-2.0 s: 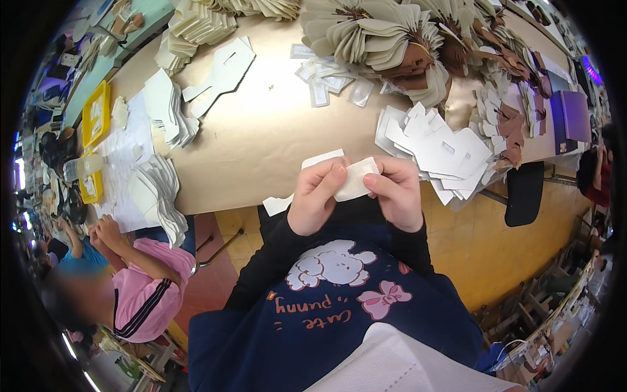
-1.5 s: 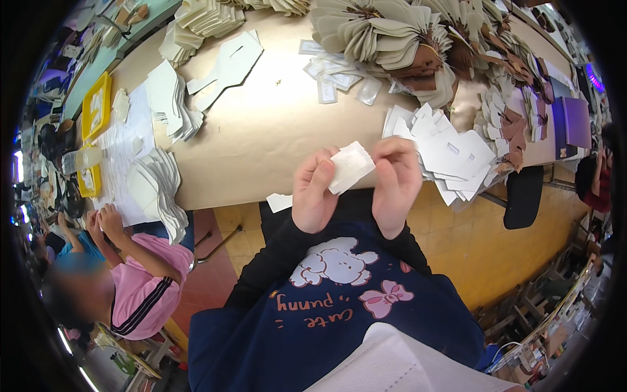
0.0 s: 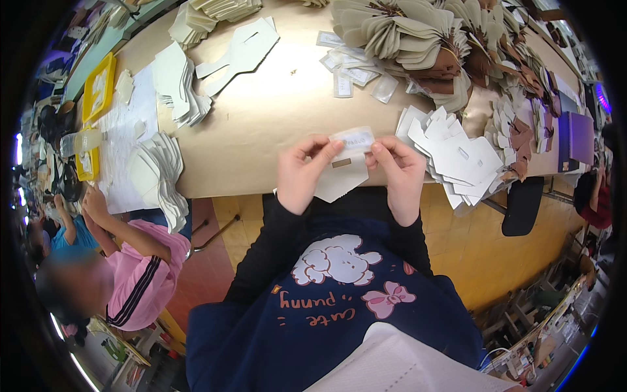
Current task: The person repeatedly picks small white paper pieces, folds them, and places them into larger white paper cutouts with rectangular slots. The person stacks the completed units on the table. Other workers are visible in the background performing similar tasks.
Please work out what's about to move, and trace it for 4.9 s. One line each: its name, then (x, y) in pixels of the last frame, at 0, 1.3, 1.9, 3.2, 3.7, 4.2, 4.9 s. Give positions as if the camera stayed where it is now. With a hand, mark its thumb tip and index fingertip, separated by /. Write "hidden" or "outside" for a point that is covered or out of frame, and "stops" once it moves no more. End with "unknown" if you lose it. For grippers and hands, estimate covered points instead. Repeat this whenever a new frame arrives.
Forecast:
white slotted paper cutout: (338, 176) (341, 177) (322, 154) (323, 146) stops
small white label: (352, 142) (325, 127) (320, 121) stops
left hand: (337, 147)/(336, 147) (338, 158)/(334, 126) (307, 147)/(295, 129) (308, 139)/(304, 133) stops
right hand: (371, 150)/(368, 147) (353, 172)/(364, 146) (343, 146)/(346, 130) (343, 140)/(345, 131) stops

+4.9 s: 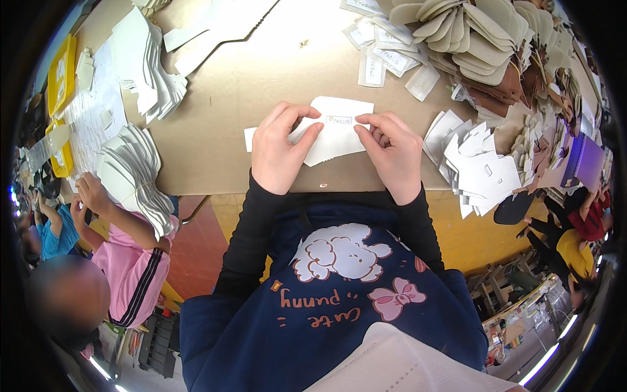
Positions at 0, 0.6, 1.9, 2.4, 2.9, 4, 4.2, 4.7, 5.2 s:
white slotted paper cutout: (333, 133) (332, 133) (333, 132) (334, 132) (335, 133) (330, 123) (335, 126) (339, 162) (478, 181)
small white label: (339, 120) (339, 120) (339, 120) (339, 120) (339, 120) (339, 120) (343, 122) (357, 164) (443, 176)
left hand: (316, 125)/(312, 117) (316, 126)/(312, 117) (317, 124)/(315, 112) (319, 127)/(320, 114) (325, 128)/(323, 114) (322, 149)/(333, 126) (326, 142)/(321, 115) (320, 150)/(320, 131) (294, 79)/(282, 45)
right hand: (360, 130)/(361, 119) (361, 129)/(361, 119) (359, 129)/(359, 117) (354, 129)/(351, 110) (348, 129)/(345, 108) (353, 143)/(345, 123) (364, 139)/(373, 106) (355, 165)/(357, 144) (491, 188)/(502, 174)

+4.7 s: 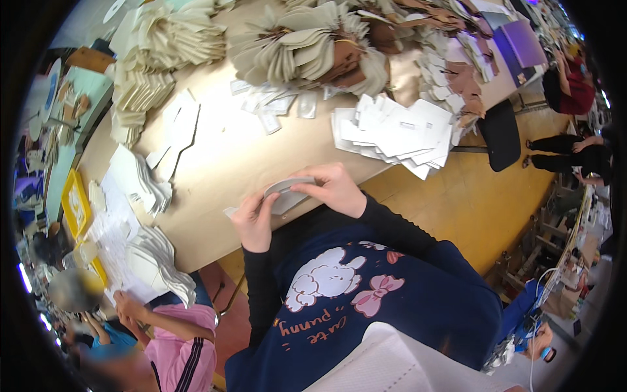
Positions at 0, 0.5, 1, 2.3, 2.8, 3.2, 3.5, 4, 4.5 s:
white slotted paper cutout: (286, 194) (406, 140) (416, 131) stops
small white label: (289, 186) (357, 156) (422, 130) stops
small white label: hidden hidden hidden (290, 136) (291, 139) (292, 137) (288, 141) (206, 150) (249, 177)
small white label: hidden hidden hidden (291, 132) (293, 137) (297, 146) (294, 147) (317, 149) (287, 177)
small white label: hidden hidden hidden (230, 150) (232, 135) (233, 122) stops
left hand: (273, 194)/(266, 181) (226, 154)/(208, 138) (261, 117)/(235, 108) (231, 151)/(232, 149) (289, 150)/(290, 125) (277, 131)/(274, 116) (282, 145)/(277, 130) (199, 156)/(198, 145) (244, 176)/(241, 168)
right hand: (296, 190)/(291, 175) (421, 137)/(425, 119) (342, 161)/(336, 144) (291, 143)/(294, 138) (297, 145)/(295, 142) (300, 142)/(295, 140) (300, 142)/(293, 144) (314, 143)/(314, 147) (295, 175)/(285, 171)

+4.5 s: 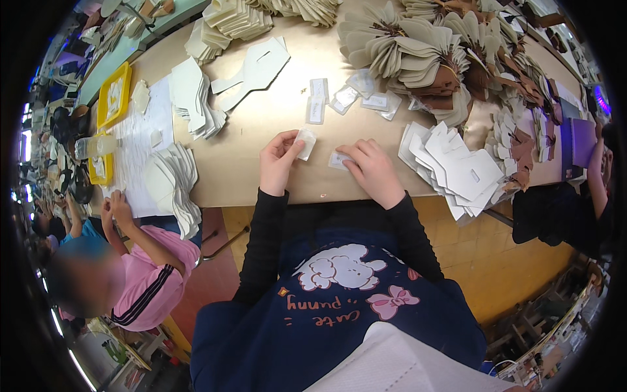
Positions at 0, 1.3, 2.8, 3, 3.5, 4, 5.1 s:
small white label: (305, 144) (343, 164) (355, 162) (355, 162) (362, 172) (359, 179) (364, 168)
left hand: (301, 141)/(301, 133) (330, 176)/(344, 171) (340, 174)/(353, 162) (340, 176)/(354, 162) (354, 178)/(358, 165) (350, 171)/(353, 167) (352, 183)/(350, 179)
right hand: (348, 162)/(342, 154) (355, 176)/(350, 174) (361, 174)/(363, 169) (363, 173)/(365, 171) (367, 174)/(368, 169) (365, 176)/(366, 174) (375, 159)/(377, 158)

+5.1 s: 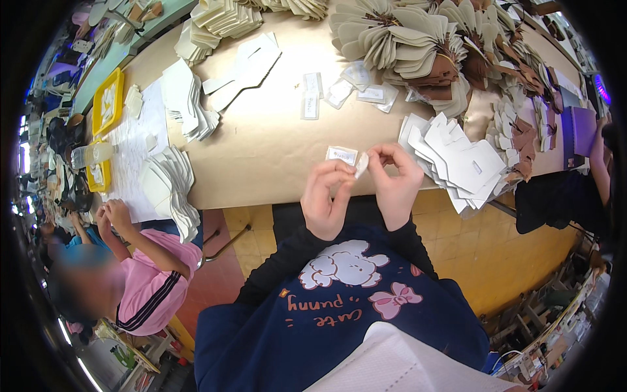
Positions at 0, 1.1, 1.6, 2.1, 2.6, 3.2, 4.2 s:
small white label: (361, 165) (295, 146) stops
small white label: (341, 155) (341, 155) (348, 160) (362, 150) (378, 160) (378, 160) (372, 172)
left hand: (350, 179)/(347, 176) (330, 162)/(326, 142) (331, 159)/(329, 150) (340, 154)/(341, 150) (354, 171)/(357, 159) (352, 175)/(356, 168) (359, 180)/(357, 179)
right hand: (373, 154)/(375, 152) (490, 205)/(500, 200) (508, 193)/(511, 189) (534, 203)/(539, 196) (366, 170)/(364, 163) (364, 174)/(361, 170) (364, 178)/(367, 170)

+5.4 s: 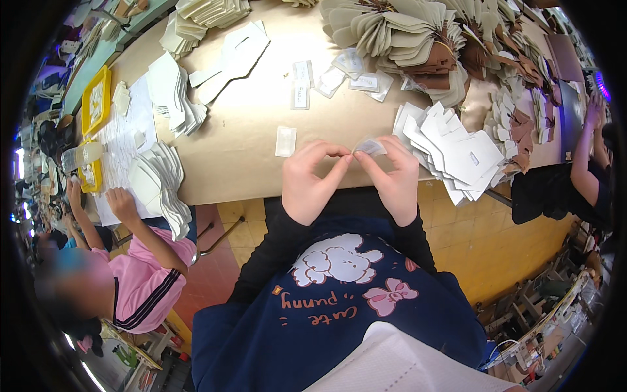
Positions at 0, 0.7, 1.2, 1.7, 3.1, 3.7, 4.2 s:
small white label: (369, 148) (396, 130) (370, 149) (365, 150) (355, 147) (345, 138) (346, 137)
left hand: (346, 156)/(343, 151) (360, 175)/(357, 161) (349, 159)/(348, 155) (349, 157)/(342, 155) (348, 153)/(333, 121) (319, 138)/(303, 119) (293, 151)/(287, 146)
right hand: (358, 154)/(366, 148) (381, 138)/(381, 134) (360, 159)/(366, 150) (360, 154)/(369, 153) (368, 144)/(366, 147) (357, 137)/(360, 133) (365, 141)/(367, 129)

